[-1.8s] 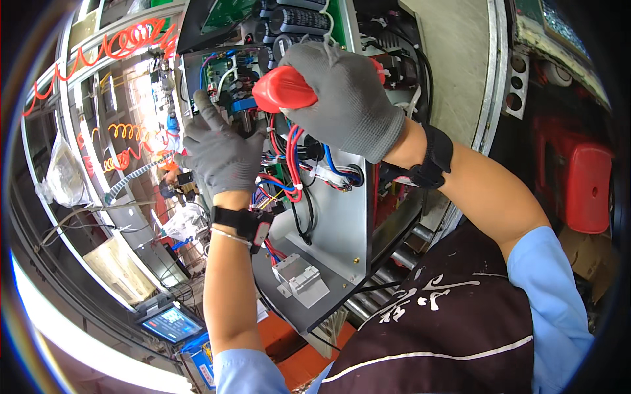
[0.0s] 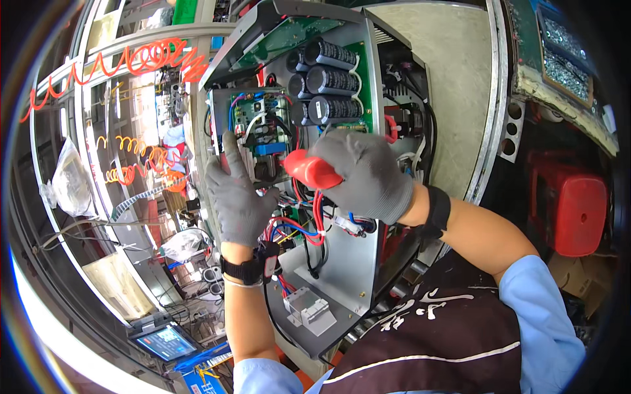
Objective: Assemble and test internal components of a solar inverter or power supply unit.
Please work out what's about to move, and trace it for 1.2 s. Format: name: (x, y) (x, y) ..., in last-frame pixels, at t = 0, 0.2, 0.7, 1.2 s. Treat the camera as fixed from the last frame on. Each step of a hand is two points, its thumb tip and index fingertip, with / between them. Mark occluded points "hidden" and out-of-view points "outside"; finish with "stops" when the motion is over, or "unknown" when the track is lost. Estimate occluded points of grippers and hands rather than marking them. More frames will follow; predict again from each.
red glue squeeze bottle: (312, 170) (310, 174) (306, 173) (287, 149)
left hand: (268, 188)/(226, 132) (269, 187)/(226, 134) (279, 189)/(230, 137) (278, 178)/(215, 140)
right hand: (317, 174)/(325, 162) (316, 178)/(315, 161) (336, 199)/(327, 182) (305, 193)/(298, 182)

